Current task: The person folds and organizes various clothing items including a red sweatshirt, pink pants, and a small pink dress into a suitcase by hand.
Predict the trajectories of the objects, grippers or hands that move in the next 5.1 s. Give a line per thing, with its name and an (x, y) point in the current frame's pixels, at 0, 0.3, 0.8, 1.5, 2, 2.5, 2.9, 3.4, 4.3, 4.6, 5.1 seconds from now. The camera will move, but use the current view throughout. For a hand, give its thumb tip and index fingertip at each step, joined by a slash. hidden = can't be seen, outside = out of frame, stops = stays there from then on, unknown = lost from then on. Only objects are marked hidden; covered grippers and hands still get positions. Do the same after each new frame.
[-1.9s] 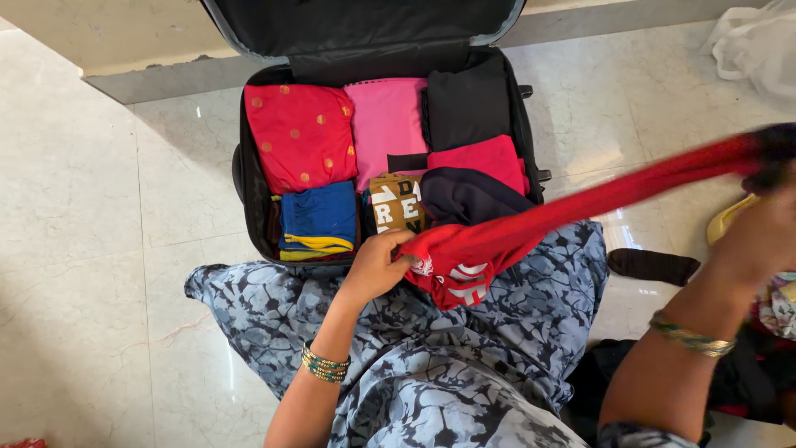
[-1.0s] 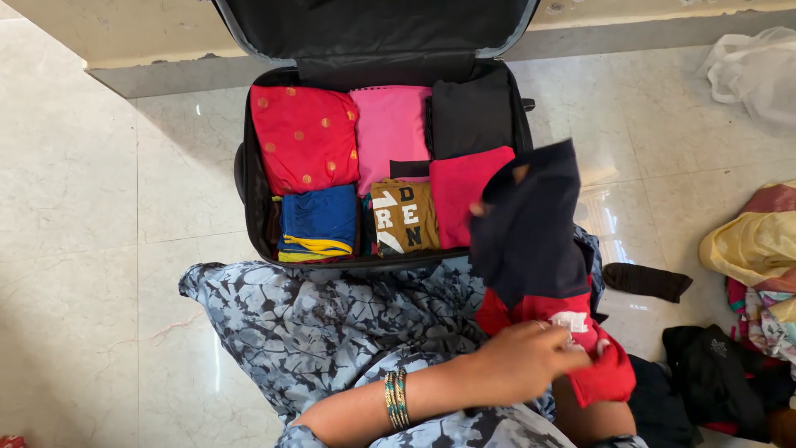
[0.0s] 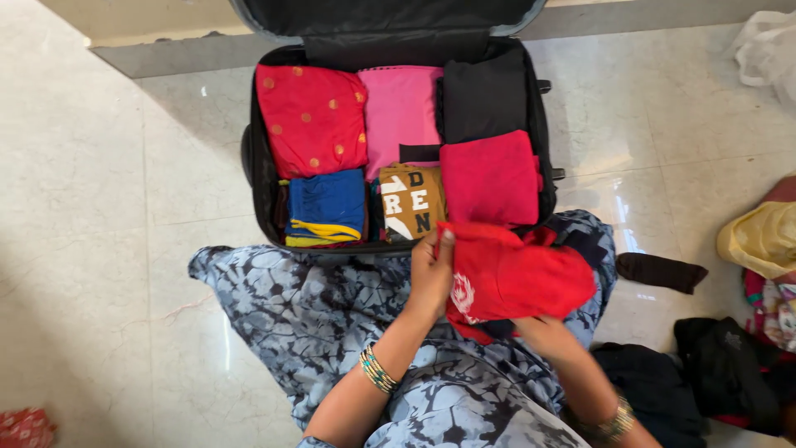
red and navy long-sleeved shirt: (516, 280) (480, 243) (401, 281) (401, 281) (433, 272) hidden (513, 257) hidden hidden hidden hidden
left hand: (450, 234)/(465, 236) (271, 206)/(294, 187) (473, 327)/(496, 274) (407, 278)/(421, 262) (396, 264)/(404, 253) (348, 225)/(354, 145) (299, 126)/(344, 97) (304, 164)/(391, 105) (360, 233)/(379, 227) (433, 372)/(488, 367) outside
right hand: (507, 306)/(497, 285) (681, 313)/(666, 312) (523, 291)/(541, 214) (553, 252)/(535, 236) (508, 279)/(481, 256) (604, 204)/(624, 223) (691, 89)/(688, 77) (613, 175)/(602, 150) (581, 176)/(576, 166) (502, 208)/(490, 195) (670, 370)/(678, 352)

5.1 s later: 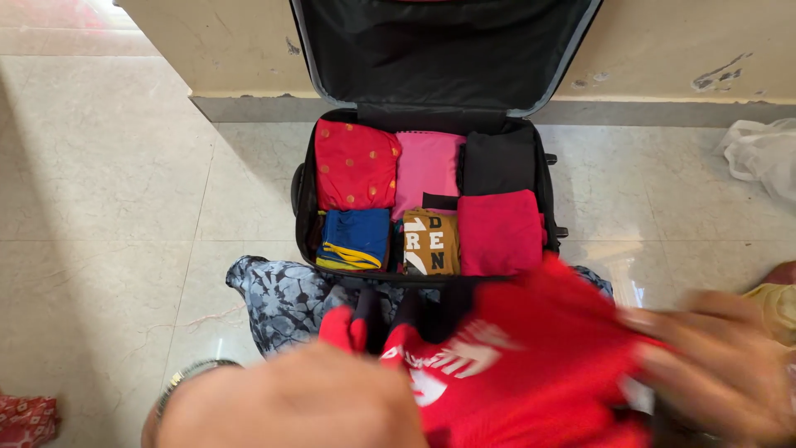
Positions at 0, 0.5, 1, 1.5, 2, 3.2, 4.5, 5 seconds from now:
red and navy long-sleeved shirt: (510, 361) (446, 305) (436, 290) (429, 286) (430, 288) (441, 284) (483, 241) (424, 178)
left hand: (421, 432)/(414, 428) (395, 221)/(427, 193) (398, 235)/(434, 198) (394, 230)/(421, 218) (411, 236)/(417, 221) (448, 224)/(438, 176) (561, 179)/(530, 73) (400, 146)/(371, 63)
right hand: (632, 359)/(635, 339) (538, 211)/(524, 203) (513, 239)/(497, 227) (493, 221)/(471, 208) (493, 249)/(482, 234) (454, 229)/(465, 215) (450, 302)/(453, 274) (594, 275)/(581, 262)

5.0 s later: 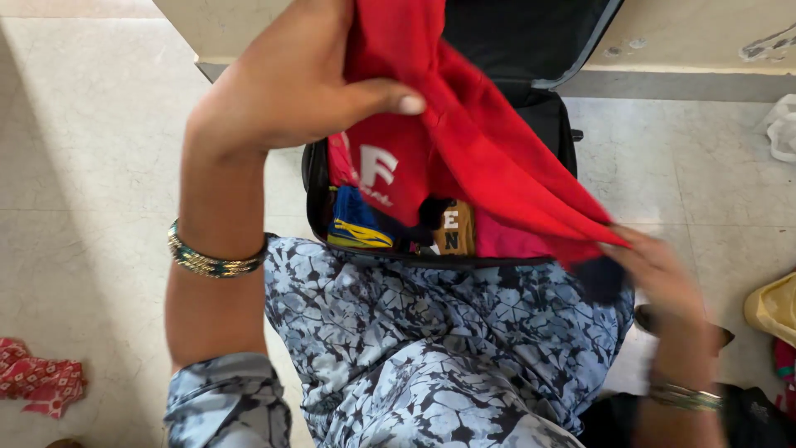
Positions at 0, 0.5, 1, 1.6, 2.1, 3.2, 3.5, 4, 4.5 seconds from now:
red and navy long-sleeved shirt: (442, 143) (463, 93) (586, 138) (414, 162) (404, 171) (408, 193) (402, 191) (403, 188) (400, 194)
left hand: (423, 101)/outside (440, 9)/outside (599, 114)/outside (378, 84)/(358, 70) (388, 137)/(377, 127) (409, 144)/(383, 122) (383, 140)/(357, 111) (374, 123)/(348, 121) (381, 136)/(398, 117)
right hand: (611, 257)/(598, 241) (782, 209)/(781, 201) outside/(795, 183) (596, 144)/(597, 141) (537, 130)/(541, 125) (421, 295)/(404, 280) (422, 306)/(410, 293) (415, 163)/(406, 155) (406, 155)/(395, 152)

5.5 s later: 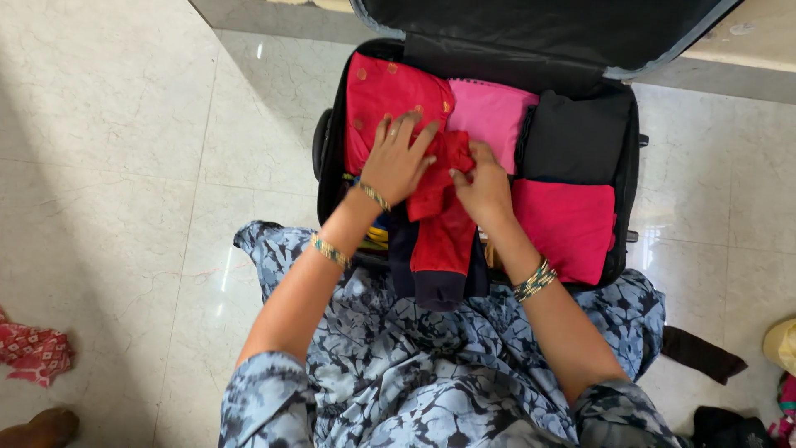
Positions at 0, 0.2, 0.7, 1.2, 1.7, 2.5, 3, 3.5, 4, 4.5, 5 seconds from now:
red and navy long-sleeved shirt: (438, 212) (437, 205) (448, 200) (437, 223) (429, 218) (422, 222) (431, 217) (425, 220) (424, 213) (511, 219) (550, 239)
left hand: (431, 158)/(433, 126) (447, 148)/(436, 113) (442, 190)/(462, 164) (409, 263)/(440, 255) (428, 294)/(439, 267) (430, 299)/(441, 266) (448, 283)/(453, 245) (451, 301)/(444, 253) (419, 295)/(425, 270) (464, 223)/(483, 211) (527, 230)/(522, 207)
right hand: (453, 172)/(459, 153) (433, 209)/(430, 193) (423, 230)/(421, 213) (505, 197)/(506, 186) (436, 242)/(468, 216) (449, 211)/(458, 220) (465, 206)/(489, 188) (447, 224)/(454, 214) (454, 229)/(454, 209) (532, 270)/(528, 233) (626, 272)/(623, 240)

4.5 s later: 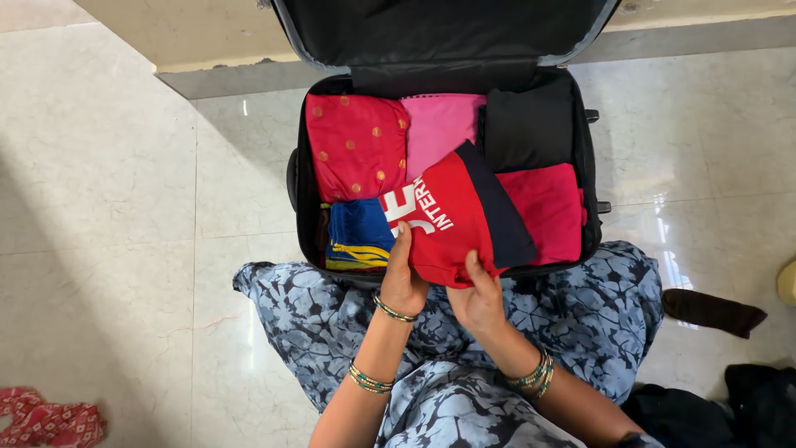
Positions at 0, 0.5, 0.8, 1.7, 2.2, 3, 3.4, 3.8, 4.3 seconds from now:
red and navy long-sleeved shirt: (458, 215) (505, 224) (527, 216) (536, 215) (533, 209) (524, 214) stops
dark brown sock: (713, 312) (713, 312) (713, 312) (713, 312) (713, 312) (713, 312) (713, 312) (722, 334) (711, 362)
left hand: (401, 227)/(421, 213) (466, 221)/(461, 202) (513, 213)/(492, 191) (543, 269)/(542, 176) (526, 249)/(520, 193) (542, 213)/(551, 190) (542, 218)/(554, 184) (544, 221)/(552, 186) (554, 216)/(562, 182)
right hand: (471, 255)/(463, 222) (560, 235)/(556, 207) (558, 218)/(583, 196) (539, 210)/(545, 171) (535, 213)/(554, 173) (528, 221)/(533, 210) (643, 284)/(660, 268) (650, 329)/(664, 336) outside

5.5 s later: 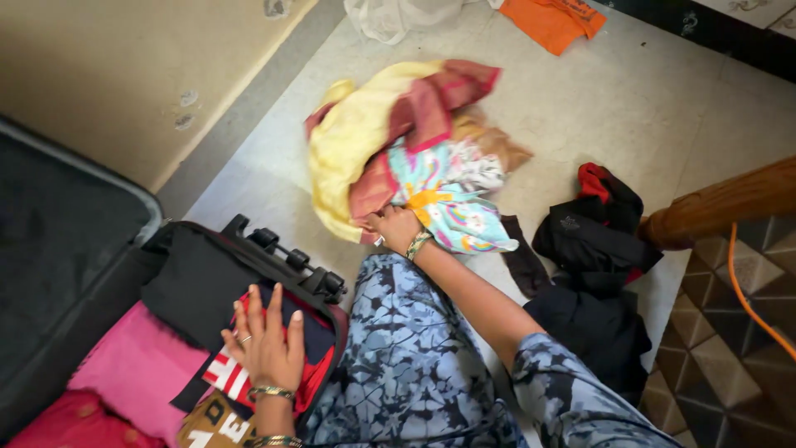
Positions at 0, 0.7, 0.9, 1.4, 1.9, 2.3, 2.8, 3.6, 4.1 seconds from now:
pink embroidered top with teal trim: (540, 182) (540, 182) (540, 182) (388, 193) (458, 206) (314, 339) (308, 340) (284, 360) (295, 340)
yellow garment with maroon border: (373, 137) (357, 109) stops
turquoise and white patterned dress: (450, 193) (398, 247) (290, 345) stops
left hand: (297, 316)/(277, 288) (293, 318)/(271, 289) (291, 318)/(269, 289) (294, 315)/(273, 288) (308, 361)/(267, 326) outside outside outside (196, 403)/(165, 403)
right hand: (379, 226)/(376, 218) (459, 153)/(487, 122) (407, 236)/(409, 213) (394, 210)/(387, 200) (427, 226)/(415, 210) outside (315, 423)/(304, 378) (340, 309)/(324, 296) (292, 323)/(292, 287)

